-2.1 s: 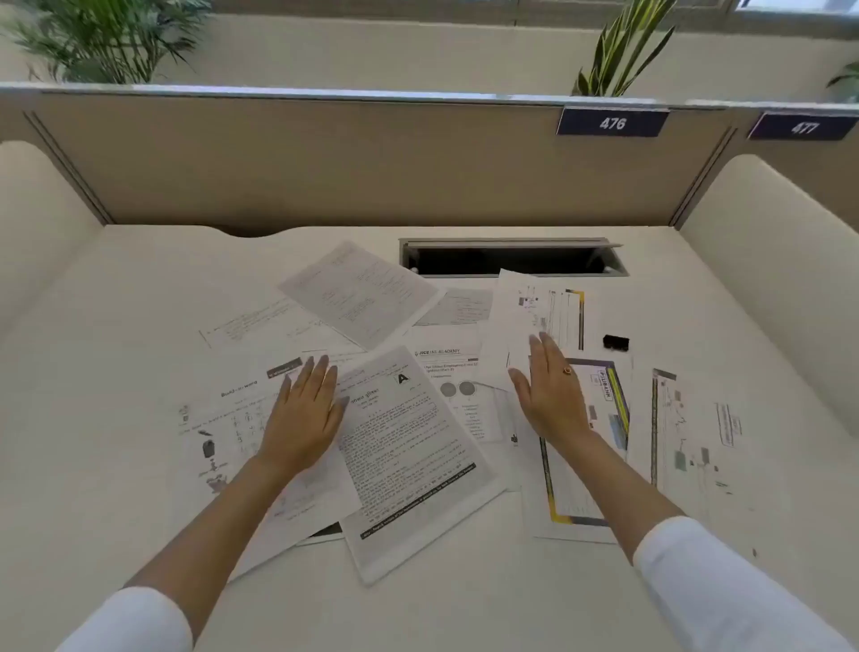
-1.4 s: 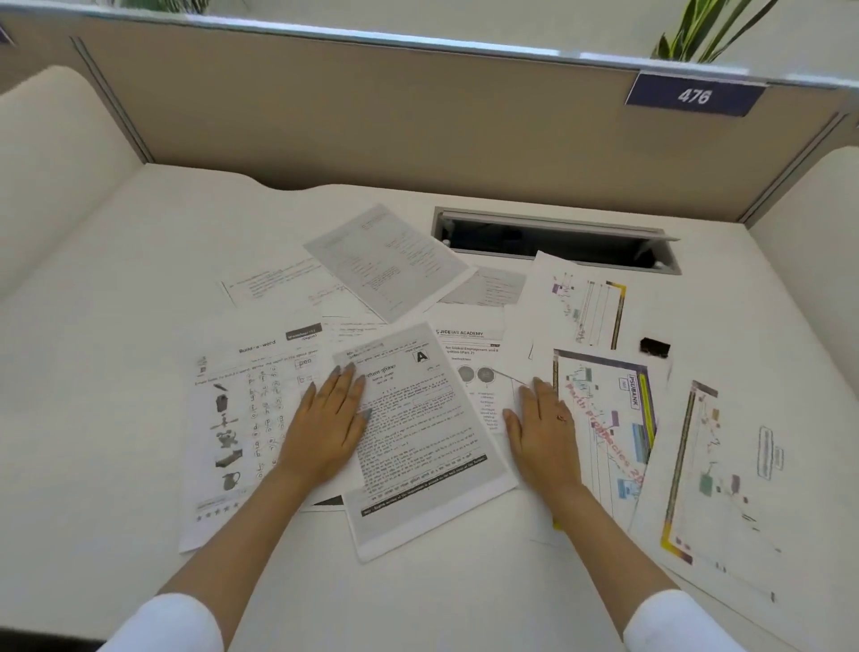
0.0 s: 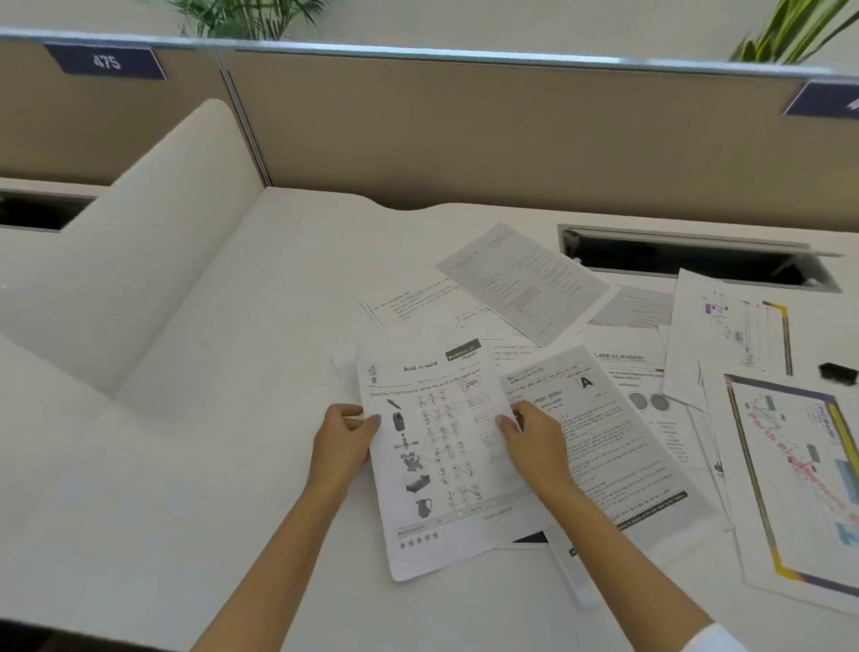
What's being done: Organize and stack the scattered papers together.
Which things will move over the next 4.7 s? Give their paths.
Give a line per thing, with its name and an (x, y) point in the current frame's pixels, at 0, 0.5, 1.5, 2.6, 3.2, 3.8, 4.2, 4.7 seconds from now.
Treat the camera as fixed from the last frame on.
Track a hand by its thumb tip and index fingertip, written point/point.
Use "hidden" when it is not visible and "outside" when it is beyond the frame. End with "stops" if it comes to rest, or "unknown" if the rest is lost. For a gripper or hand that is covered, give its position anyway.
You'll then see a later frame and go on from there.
picture worksheet: (443, 450) (481, 434) (474, 430) hidden hidden hidden hidden hidden
exam cover sheet marked A: (604, 464) (602, 485) (616, 338) (477, 354) (474, 358) (475, 358) (475, 375) hidden
gray two-column question sheet: (526, 284) (526, 284) (526, 284) (526, 284) (526, 272) (572, 172) (527, 255) (473, 363)
left hand: (376, 416)/(365, 411) (414, 404)/(409, 429) (422, 405)/(415, 426) (419, 343)/(422, 354) (417, 346)/(421, 351) (418, 348)/(421, 350) (417, 345)/(421, 351) (426, 349)/(425, 350)
right hand: (499, 415)/(501, 420) (586, 408)/(611, 394) (691, 318)/(687, 323) (579, 325)/(585, 311) (571, 291)/(593, 273) (664, 170)/(648, 167) (614, 296)/(616, 272) (545, 384)/(550, 361)

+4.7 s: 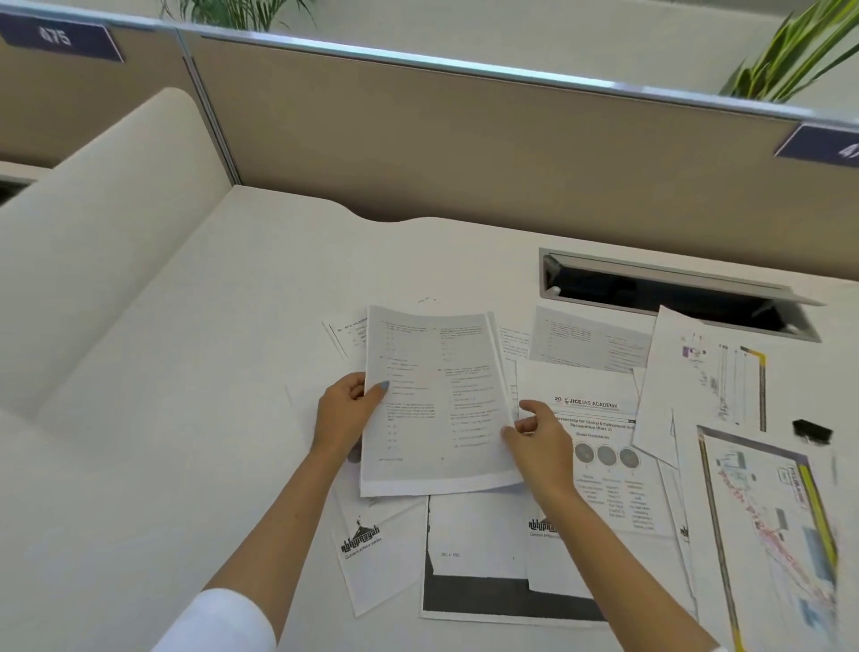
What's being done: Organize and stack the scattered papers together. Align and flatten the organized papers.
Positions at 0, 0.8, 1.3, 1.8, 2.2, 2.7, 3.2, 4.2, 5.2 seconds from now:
gray two-column question sheet: (436, 399) (435, 423) (440, 444) (398, 439) (376, 518) hidden hidden hidden hidden
academy handout with four circles: (601, 470) (601, 470) (611, 477) (495, 480) (446, 456) (445, 406) (482, 370) (512, 445) (515, 440)
second academy handout with four circles: (376, 531) (376, 531) (376, 531) (376, 531) (376, 531) (376, 531) (376, 531) (387, 480) (382, 399)
left hand: (385, 384)/(384, 384) (381, 398)/(378, 400) (382, 425)/(379, 426) (381, 424)/(382, 425) (387, 428)/(383, 437) (375, 395)/(374, 400) (444, 362)/(445, 348) (382, 430)/(346, 396) (373, 295)/(371, 306)
right hand: (510, 430)/(517, 404) (520, 468)/(547, 435) (546, 459)/(539, 437) (438, 405)/(439, 411) (397, 415)/(403, 411) (504, 371)/(516, 363) (513, 385)/(515, 361) (535, 415)/(547, 398) (538, 415)/(545, 406)

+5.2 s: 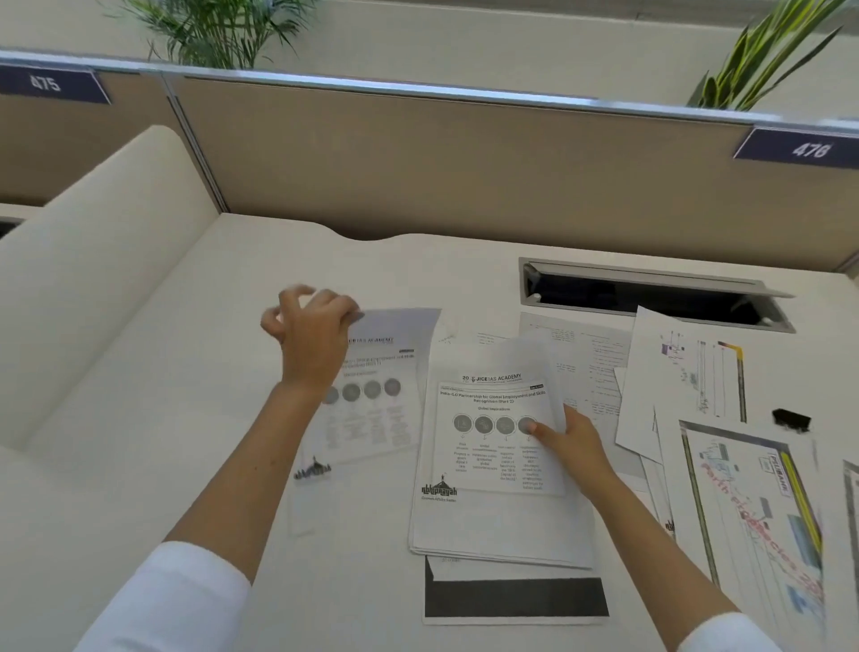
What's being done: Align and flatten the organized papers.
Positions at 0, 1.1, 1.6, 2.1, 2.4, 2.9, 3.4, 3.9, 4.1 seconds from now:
second academy handout with four circles: (365, 410) (451, 405) (461, 390) (493, 398) (499, 415) (500, 418) (500, 418) hidden hidden
white handwritten notes sheet: (344, 363) (344, 363) (344, 363) (344, 363) (398, 357) (401, 359) (446, 235) (493, 390) (500, 403)
left hand: (353, 310)/(352, 321) (423, 269)/(425, 279) (415, 276)/(427, 263) (384, 344)/(351, 321) (379, 367)/(322, 355) (371, 369)/(354, 360) (369, 230)/(375, 229) (426, 359)/(423, 347) (431, 370)/(424, 357)
right hand: (520, 418)/(528, 409) (504, 383)/(489, 365) (510, 380)/(487, 365) (528, 398)/(536, 382) (531, 414)/(542, 399) (533, 414)/(542, 400) (532, 413)/(540, 399) (579, 376)/(563, 389) (536, 405)/(543, 394)

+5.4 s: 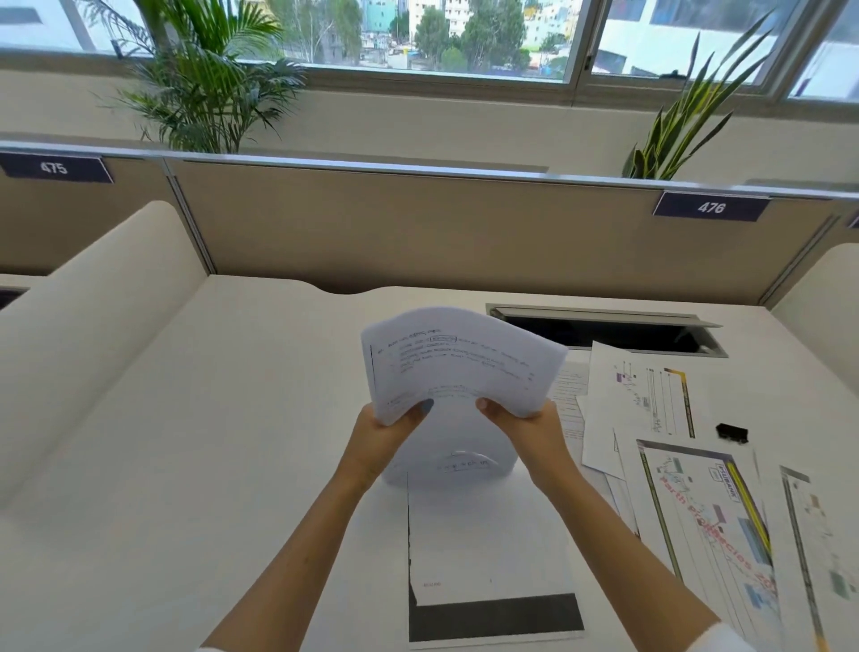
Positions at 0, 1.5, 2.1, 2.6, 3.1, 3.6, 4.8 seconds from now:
white handwritten notes sheet: (456, 390) (406, 466) (401, 475) hidden hidden hidden hidden
handwritten page with black-banded sheet: (487, 538) (507, 522) (518, 357) (411, 459) (407, 461) (408, 461) (400, 553)
second gray question sheet: (573, 397) (573, 397) (573, 397) (573, 397) (573, 397) (541, 425) (409, 450)
left hand: (429, 397)/(426, 381) (377, 476)/(377, 466) (371, 463)/(371, 460) (350, 436)/(364, 458) (371, 470)/(367, 463) (373, 469)/(367, 463) (375, 461)/(376, 451)
right hand: (479, 399)/(493, 379) (533, 480)/(541, 492) (589, 325)/(581, 335) (466, 420)/(463, 416) (482, 434)/(498, 411) (489, 468)/(514, 427) (375, 452)/(378, 454)

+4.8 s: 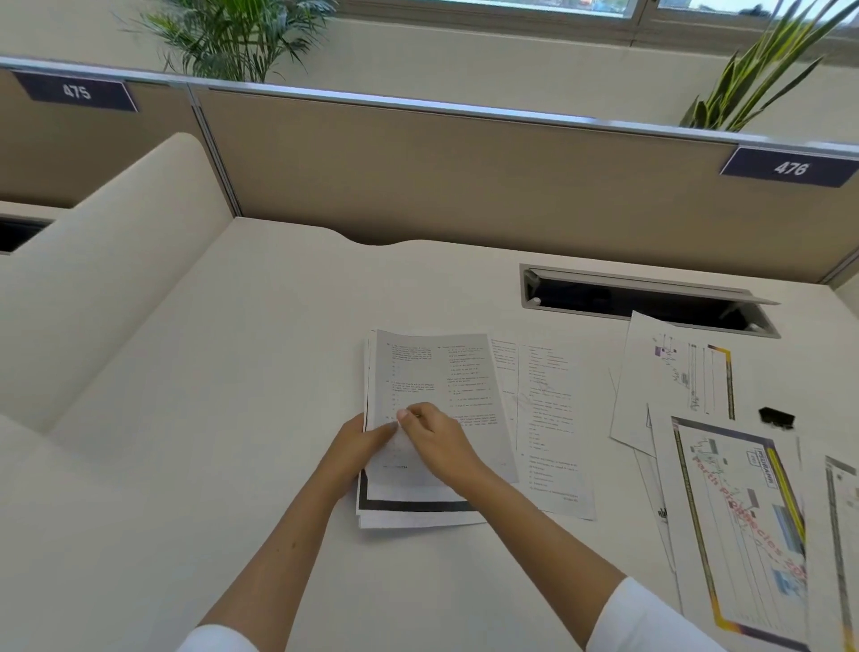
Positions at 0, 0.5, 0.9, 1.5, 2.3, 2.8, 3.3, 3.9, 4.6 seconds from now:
white two-column question sheet: (540, 419) (540, 419) (537, 422) (537, 284) (441, 423) (459, 444) (486, 419) (507, 355) (479, 351)
left hand: (400, 417)/(401, 407) (392, 429)/(390, 417) (393, 427)/(391, 416) (393, 429)/(393, 416) (398, 426)/(397, 415) (427, 447)/(427, 439) (452, 393)/(452, 384) (468, 348)/(464, 333) (452, 374)/(446, 356)
right hand: (401, 408)/(404, 410) (548, 419)/(572, 400) (556, 407)/(563, 421) (602, 294)/(593, 313) (494, 410)/(509, 396) (488, 422)/(488, 409) (512, 397)/(508, 387) (535, 357)/(543, 339) (502, 376)/(511, 360)

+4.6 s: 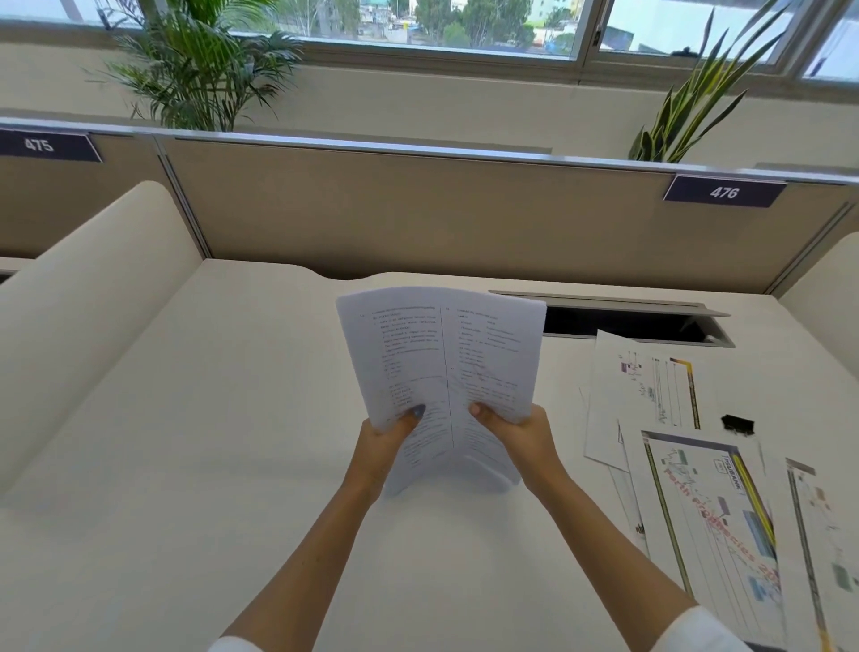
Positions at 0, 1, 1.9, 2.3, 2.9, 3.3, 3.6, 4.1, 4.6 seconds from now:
white two-column question sheet: (446, 383) (451, 421) (584, 478) (553, 479) (459, 478) (417, 466) (402, 467) (459, 490) (472, 486)
color-bordered sheet with red lettering: (711, 531) (711, 531) (765, 550) (779, 557) (609, 545) (535, 533) (514, 609) stops
color-bordered sheet with purple diagram: (651, 390) (651, 390) (651, 390) (646, 391) (553, 387) (495, 376) (456, 374) stops
color-bordered sheet with green and purple boxes: (821, 551) (821, 551) (821, 551) (778, 544) (645, 514) (605, 504) (608, 501) (612, 513) (604, 510)
left hand: (424, 405)/(419, 388) (416, 419)/(415, 413) (560, 469)/(545, 456) (529, 476)/(518, 462) (431, 476)/(419, 462) (387, 460)/(379, 449) (373, 455)/(366, 444) (423, 464)/(420, 451) (442, 466)/(431, 454)
right hand: (473, 405)/(481, 388) (483, 422)/(499, 406) (704, 482)/(716, 462) (695, 493)/(675, 456) (536, 473)/(544, 437) (486, 463)/(499, 424) (545, 449)/(558, 404) (588, 482)/(652, 490) (643, 495)/(661, 494)

